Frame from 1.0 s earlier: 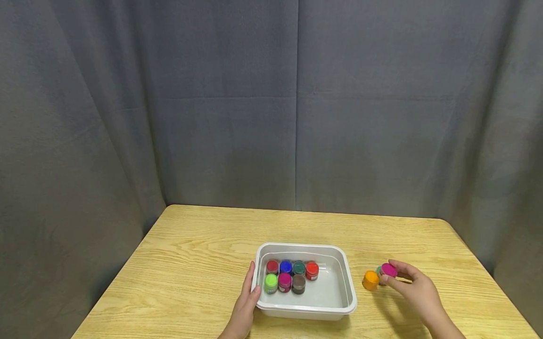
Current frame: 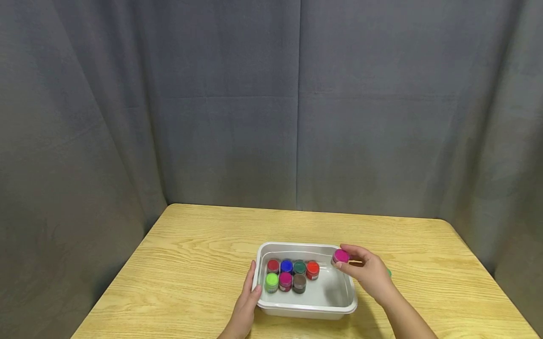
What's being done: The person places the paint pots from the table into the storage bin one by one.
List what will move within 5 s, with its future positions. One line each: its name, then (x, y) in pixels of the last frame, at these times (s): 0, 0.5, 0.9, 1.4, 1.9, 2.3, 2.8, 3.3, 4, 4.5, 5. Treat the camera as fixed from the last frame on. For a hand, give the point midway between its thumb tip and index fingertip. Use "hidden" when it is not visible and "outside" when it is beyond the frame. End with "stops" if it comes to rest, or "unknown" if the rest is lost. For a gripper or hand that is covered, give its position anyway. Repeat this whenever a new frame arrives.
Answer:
magenta paint pot: (340, 258) (319, 265) (314, 270) (313, 274) (312, 277) (312, 280) stops
right hand: (334, 249) (314, 259) (309, 264) (307, 269) (307, 272) (308, 275) (307, 268) (325, 254) (366, 251) (379, 256) (378, 260)

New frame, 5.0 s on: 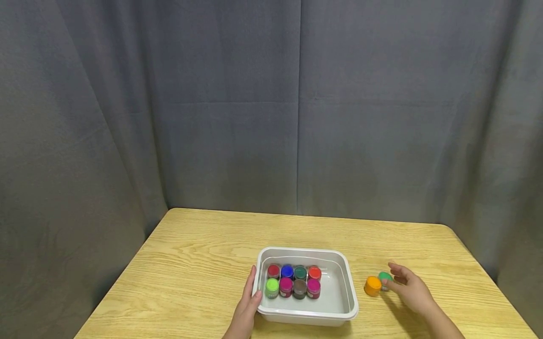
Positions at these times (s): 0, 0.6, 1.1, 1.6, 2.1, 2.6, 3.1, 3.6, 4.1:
mint green paint pot: (385, 280) (385, 280) (389, 276) (384, 263) (358, 257) (338, 259) (314, 270) (298, 283) (293, 292)
right hand: (379, 265) (377, 271) (381, 266) (376, 255) (352, 250) (332, 251) (309, 263) (294, 278) (289, 286)

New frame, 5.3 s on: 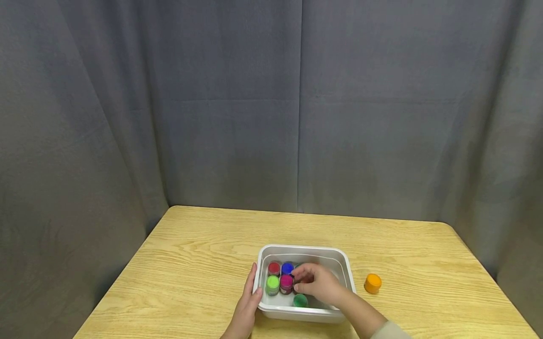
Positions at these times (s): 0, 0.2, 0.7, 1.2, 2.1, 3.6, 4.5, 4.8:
orange paint pot: (372, 282) (372, 282) (372, 282) (372, 282) (372, 282) (370, 262) (324, 274) (315, 282)
right hand: (293, 276) (296, 274) (311, 267) (332, 258) (362, 264) (361, 254) (318, 267) (309, 276)

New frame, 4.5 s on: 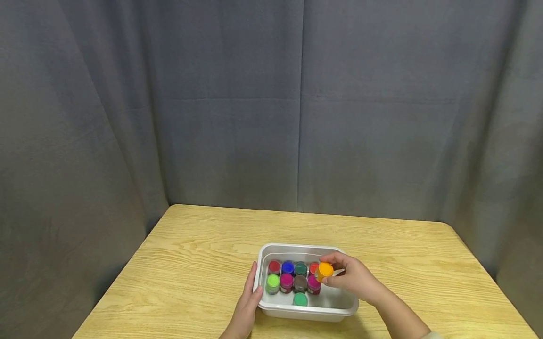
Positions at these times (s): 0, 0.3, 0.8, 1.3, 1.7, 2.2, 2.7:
orange paint pot: (324, 272) (315, 280) (312, 288) (311, 291) (307, 292) stops
right hand: (318, 266) (309, 275) (307, 284) stops

